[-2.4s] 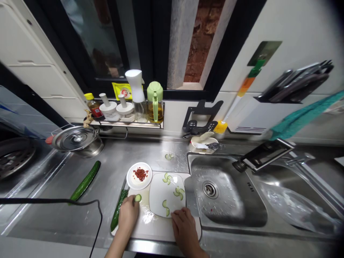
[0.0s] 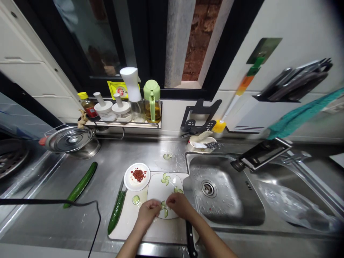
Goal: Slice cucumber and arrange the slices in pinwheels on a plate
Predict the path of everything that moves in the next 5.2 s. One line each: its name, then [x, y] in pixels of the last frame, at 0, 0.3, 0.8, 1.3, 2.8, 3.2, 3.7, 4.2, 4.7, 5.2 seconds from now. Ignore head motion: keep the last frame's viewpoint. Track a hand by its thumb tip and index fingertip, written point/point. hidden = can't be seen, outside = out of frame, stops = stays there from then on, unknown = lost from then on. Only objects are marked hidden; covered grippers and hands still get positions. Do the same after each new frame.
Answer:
thin cucumber slice: [136, 200] [136, 200] [136, 200] [136, 200] [136, 199] [137, 199] [151, 202] [153, 199] [156, 198] [153, 193]
left hand: [162, 206]/[160, 207] [158, 210]/[160, 209] [157, 209]/[160, 209] [158, 209]/[160, 211] [133, 202]/[134, 199] [134, 200]/[134, 204] [150, 201]/[146, 202] [153, 193]/[153, 199] [156, 197]/[153, 194] [149, 193]/[151, 195]
right hand: [170, 203]/[166, 206] [170, 202]/[167, 202] [168, 200]/[167, 203] [168, 201]/[167, 204] [173, 210]/[172, 214] [170, 209]/[169, 213] [157, 200]/[153, 198] [157, 197]/[155, 200] [161, 196]/[159, 198] [161, 189]/[158, 191]

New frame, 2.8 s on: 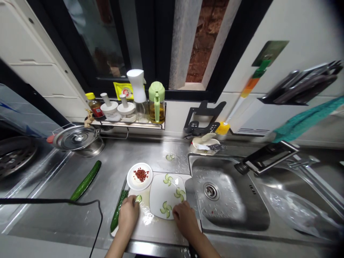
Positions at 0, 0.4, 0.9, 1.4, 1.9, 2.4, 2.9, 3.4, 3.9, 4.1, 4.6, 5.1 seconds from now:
thin cucumber slice: [139, 199] [139, 199] [153, 202] [156, 199] [158, 198] [156, 193] stops
thin cucumber slice: hidden hidden hidden [138, 199] [138, 199] hidden hidden hidden hidden hidden [139, 199] [148, 202]
left hand: [135, 202]/[136, 198] [136, 200]/[137, 203] [153, 201]/[149, 202] [155, 193]/[155, 199] [158, 197]/[156, 194] [152, 193]/[153, 195] [150, 191]/[151, 193] [150, 191]/[151, 193] [148, 191]/[149, 192] [140, 194]/[141, 194] [136, 201]/[137, 200] [146, 201]/[143, 204]
right hand: [175, 211]/[174, 215] [172, 210]/[171, 214] [159, 201]/[155, 198] [160, 198]/[157, 200] [163, 197]/[161, 198] [164, 190]/[160, 191] [161, 187]/[159, 190] [160, 187]/[159, 190] [161, 187]/[160, 191] [164, 190]/[163, 194] [164, 203]/[162, 206] [160, 202]/[156, 202]

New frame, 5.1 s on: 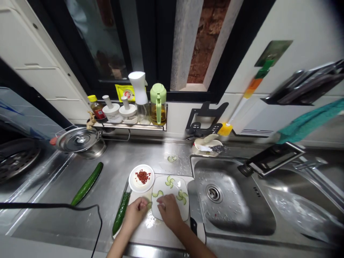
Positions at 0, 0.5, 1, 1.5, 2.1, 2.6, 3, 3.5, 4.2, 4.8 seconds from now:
thin cucumber slice: [149, 205] [156, 208] [157, 205] [158, 197] [159, 194] stops
left hand: [148, 203]/[145, 207] [157, 205]/[155, 207] [155, 199]/[156, 206] [158, 197]/[157, 192] [154, 189]/[157, 186] [154, 190]/[157, 187] [155, 189]/[158, 188] [155, 189]/[157, 192] [139, 188]/[142, 189] [137, 182]/[139, 181]
right hand: [162, 205]/[158, 205] [160, 205]/[157, 206] [162, 203]/[160, 206] [163, 203]/[161, 203] [165, 196]/[162, 196] [164, 196]/[161, 196] [164, 195]/[161, 196] [163, 196]/[160, 197] [180, 208]/[176, 210] [185, 215]/[181, 218]

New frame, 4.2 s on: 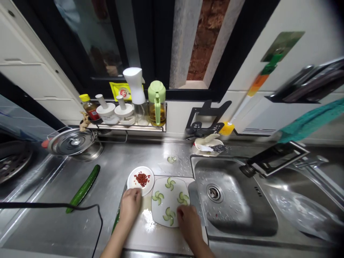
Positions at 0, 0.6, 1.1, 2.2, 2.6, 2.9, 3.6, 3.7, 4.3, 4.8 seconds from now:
left hand: [138, 192]/[141, 192] [136, 185]/[138, 184] [137, 185]/[139, 185] [156, 199]/[158, 203] [157, 198]/[159, 203] [156, 198]/[158, 205] [157, 199]/[157, 206] [156, 199]/[157, 205] [141, 189]/[143, 192] [142, 187]/[144, 191]
right hand: [181, 212]/[177, 214] [186, 219]/[183, 222] [186, 219]/[184, 222] [168, 204]/[163, 203] [164, 201]/[158, 199] [164, 200]/[159, 200] [165, 199]/[159, 198] [165, 199]/[160, 198] [169, 202]/[163, 201] [170, 204]/[164, 204]

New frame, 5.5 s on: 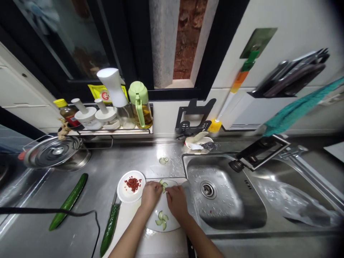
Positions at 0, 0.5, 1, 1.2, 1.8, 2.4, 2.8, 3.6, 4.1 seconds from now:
left hand: [159, 186]/[161, 189] [159, 186]/[162, 190] [159, 186]/[162, 190] [159, 185]/[162, 190] [159, 186]/[162, 189] [159, 186]/[162, 188] [158, 186]/[161, 186] [127, 190]/[129, 188] [128, 187]/[129, 188]
right hand: [169, 193]/[165, 191] [168, 190]/[163, 188] [168, 190]/[163, 187] [168, 190]/[163, 187] [168, 190]/[163, 187] [168, 189]/[163, 187] [168, 189]/[164, 186] [169, 214]/[163, 214] [168, 218]/[162, 218]

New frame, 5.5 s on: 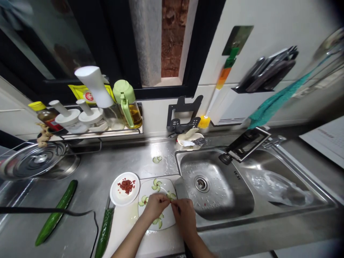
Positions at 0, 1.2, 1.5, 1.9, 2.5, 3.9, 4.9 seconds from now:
left hand: [168, 200]/[169, 205] [166, 196]/[169, 200] [161, 197]/[164, 202] [128, 197]/[130, 198] [124, 190]/[125, 196] [154, 217]/[157, 225] [153, 218]/[156, 225]
right hand: [174, 204]/[172, 205] [176, 203]/[171, 201] [176, 204]/[172, 204] [170, 207]/[167, 210] [167, 210]/[164, 214] [165, 222]/[159, 221] [165, 222]/[158, 219]

